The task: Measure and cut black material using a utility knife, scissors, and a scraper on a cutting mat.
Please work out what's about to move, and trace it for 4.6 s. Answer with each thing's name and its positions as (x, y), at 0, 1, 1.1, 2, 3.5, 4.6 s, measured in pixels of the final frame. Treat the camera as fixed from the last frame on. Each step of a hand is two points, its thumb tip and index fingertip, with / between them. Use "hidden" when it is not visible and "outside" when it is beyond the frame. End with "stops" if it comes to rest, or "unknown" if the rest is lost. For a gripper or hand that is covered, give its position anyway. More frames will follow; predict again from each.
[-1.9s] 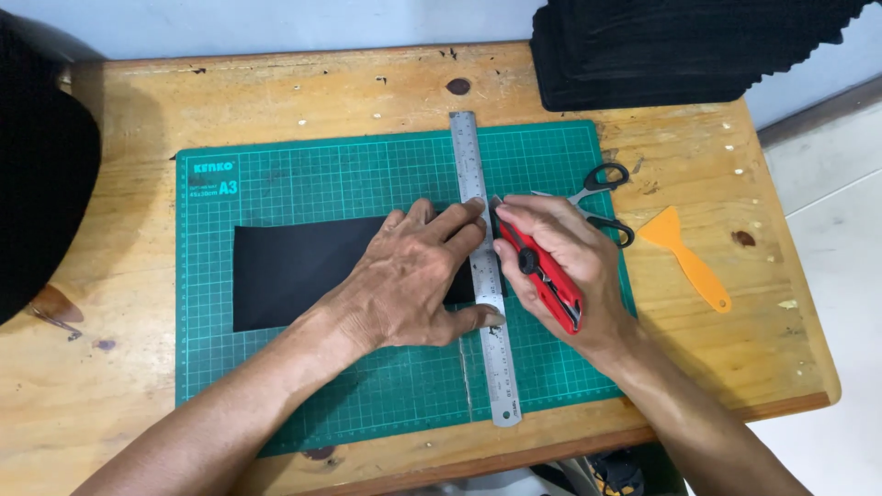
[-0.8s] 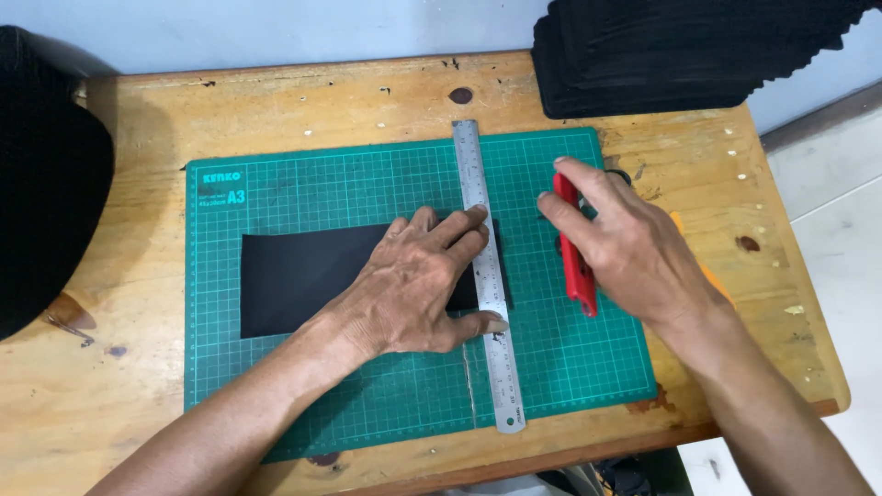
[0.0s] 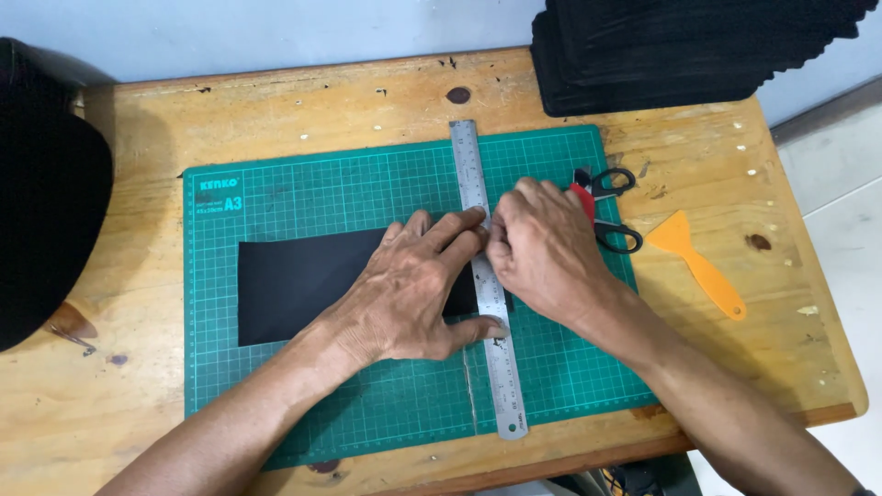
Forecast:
black rectangular piece of material: (339, 274) (339, 274) (339, 274) (311, 279) (327, 266) (335, 306)
steel ruler: (488, 280) (489, 279) (489, 278) (489, 269) (491, 211) (491, 211)
black-handled scissors: (606, 209) (606, 209) (606, 209) (606, 209) (576, 125) (449, 187)
left hand: (499, 335)/(487, 236) (488, 330)/(487, 230) (487, 330)/(485, 223) (467, 295)/(445, 218) (396, 223)/(360, 201) (443, 265)/(430, 213)
right hand: (499, 224)/(510, 230) (660, 343)/(682, 324) (588, 324)/(609, 282) (473, 322)/(480, 283) (600, 145)/(606, 104) (451, 224)/(477, 183)

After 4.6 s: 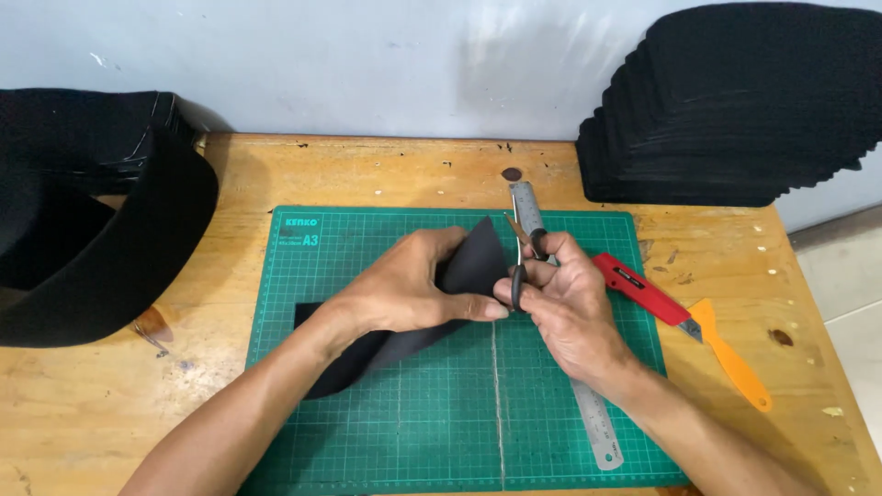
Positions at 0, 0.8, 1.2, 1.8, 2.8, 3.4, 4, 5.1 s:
black rectangular piece of material: (407, 339) (371, 300) (370, 300) (371, 305) (377, 312) (383, 318) (380, 307) (383, 308)
black-handled scissors: (524, 252) (502, 291) stops
left hand: (498, 317)/(486, 271) (448, 246)/(447, 230) (451, 247)/(447, 233) (455, 250)/(452, 236) (464, 251)/(458, 241) (475, 262)/(469, 249) (453, 240)/(449, 232) (453, 242)/(447, 236)
right hand: (500, 283)/(525, 251) (502, 328)/(504, 331) (498, 327)/(506, 336) (495, 324)/(504, 336) (490, 324)/(502, 336) (489, 320)/(501, 335) (496, 326)/(502, 336) (491, 328)/(502, 338)

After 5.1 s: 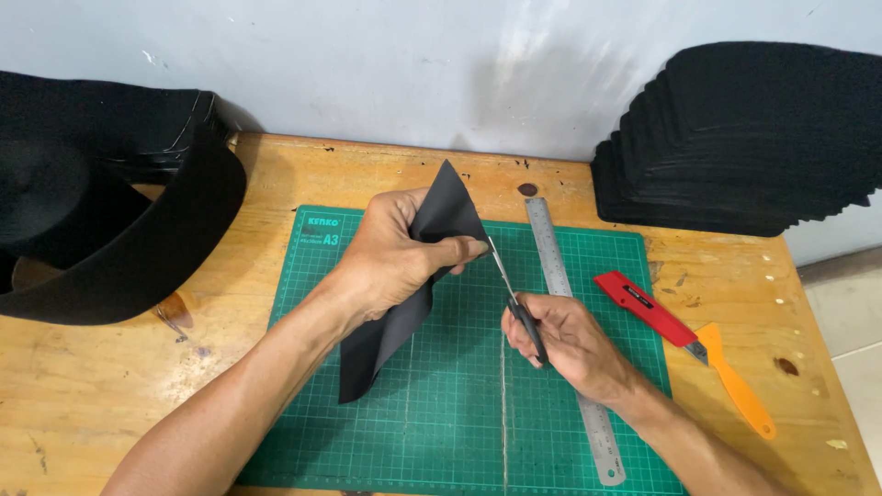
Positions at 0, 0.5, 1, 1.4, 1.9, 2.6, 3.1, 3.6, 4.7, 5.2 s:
black rectangular piece of material: (408, 306) (412, 312) (417, 323) (418, 324) (430, 342) (425, 295) (425, 304) (426, 301) (424, 303) (430, 307)
black-handled scissors: (517, 302) (517, 300) (518, 298) (516, 298) (571, 273) (527, 299) (519, 303) (519, 302) (518, 306) (522, 309)
left hand: (476, 248)/(471, 242) (489, 259)/(486, 249) (501, 272)/(498, 258) (504, 277)/(499, 262) (534, 311)/(520, 278) (480, 249)/(466, 230) (482, 256)/(460, 247) (477, 254)/(467, 237) (477, 257)/(470, 236) (478, 252)/(470, 244)
right hand: (506, 335)/(517, 345) (507, 327)/(518, 346) (505, 325)/(515, 343) (505, 324)/(515, 342) (530, 298)/(543, 278) (517, 324)/(516, 333) (513, 337)/(512, 342) (510, 334)/(519, 348) (510, 333)/(512, 346) (506, 332)/(512, 347)

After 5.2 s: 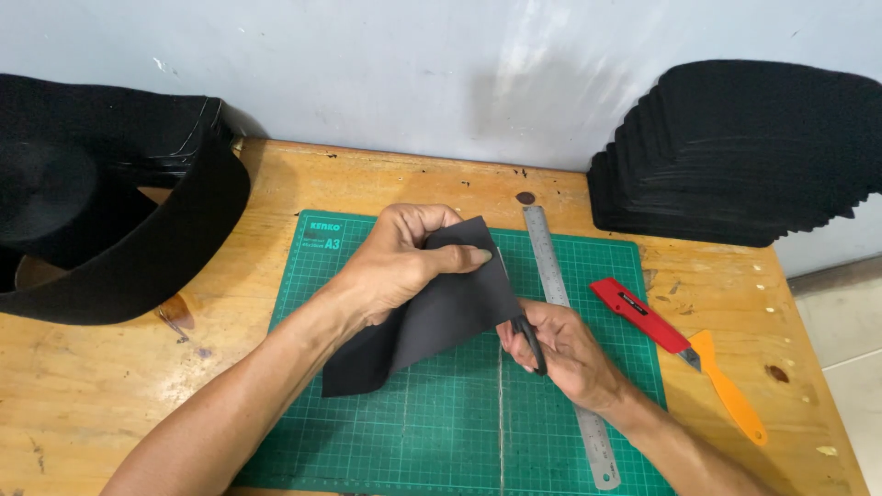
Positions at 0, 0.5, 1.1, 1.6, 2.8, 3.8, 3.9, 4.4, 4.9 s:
black rectangular piece of material: (430, 311) (429, 312) (429, 314) (428, 315) (429, 323) (428, 330) (427, 331) stops
left hand: (478, 258)/(470, 250) (483, 259)/(471, 261) (485, 263)/(473, 266) (485, 256)/(475, 269) (489, 255)/(478, 274) (488, 253)/(482, 273) (489, 256)/(482, 276) (487, 258)/(474, 282) (487, 259)/(462, 281)
right hand: (504, 336)/(509, 351) (513, 340)/(511, 356) (512, 338)/(514, 359) (509, 335)/(522, 361) stops

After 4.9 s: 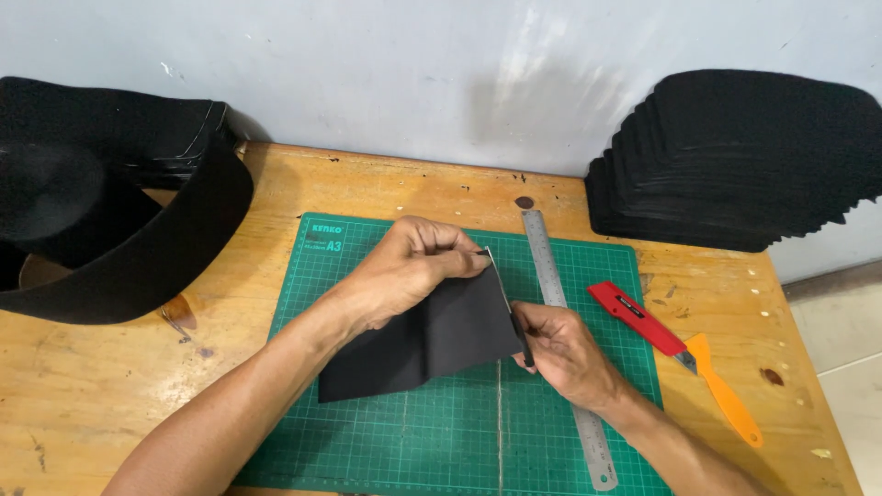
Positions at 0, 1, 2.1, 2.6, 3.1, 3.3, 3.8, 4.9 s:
black rectangular piece of material: (423, 335) (417, 328) (412, 332) (413, 333) (412, 331) (411, 331) (414, 336) (407, 319)
left hand: (488, 261)/(463, 282) (476, 268)/(474, 252) (478, 270)/(462, 243) (476, 270)/(464, 242) (476, 267)/(462, 242) (475, 267)/(461, 242) (481, 276)/(465, 250) (467, 252)/(449, 226)

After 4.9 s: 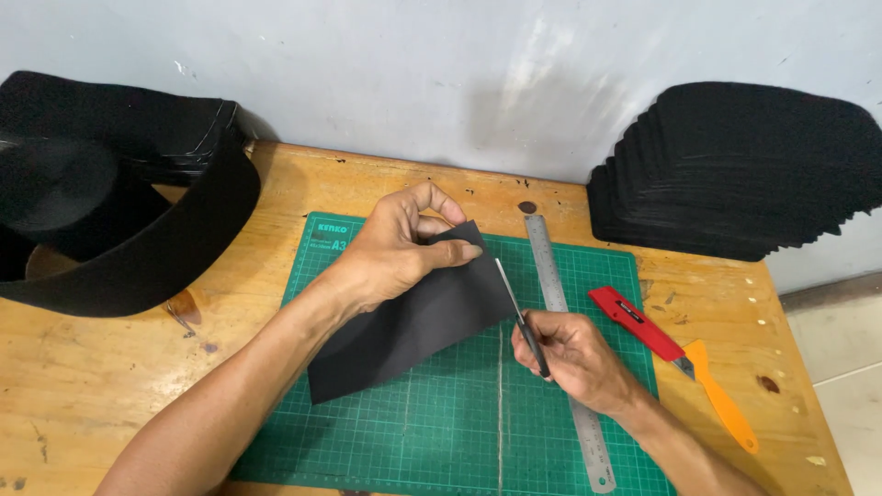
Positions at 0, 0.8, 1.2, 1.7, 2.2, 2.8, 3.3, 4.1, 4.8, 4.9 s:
black rectangular piece of material: (413, 317) (418, 315) (428, 330) (493, 332) (499, 327) (467, 313) (453, 257) (401, 341) (450, 347) (454, 348)
black-handled scissors: (521, 320) (524, 312) (562, 291) (547, 300) (554, 300) (565, 288) (637, 244) (594, 299) (566, 320) (573, 319)
left hand: (474, 253)/(457, 227) (478, 251)/(465, 230) (488, 267)/(492, 239) (490, 232)/(476, 232) (418, 260)/(441, 238) (373, 281)/(376, 266) (352, 245)/(349, 230) (306, 333)/(302, 321) (347, 341)/(359, 303) (346, 349)/(356, 304)
right hand: (520, 342)/(524, 362) (524, 331)/(538, 363) (542, 327)/(540, 319) (526, 345)/(548, 301) (544, 335)/(571, 294) (556, 317)/(587, 273) (616, 259)/(647, 232) (578, 333)/(572, 321) (546, 350)/(549, 320) (550, 348)/(559, 319)

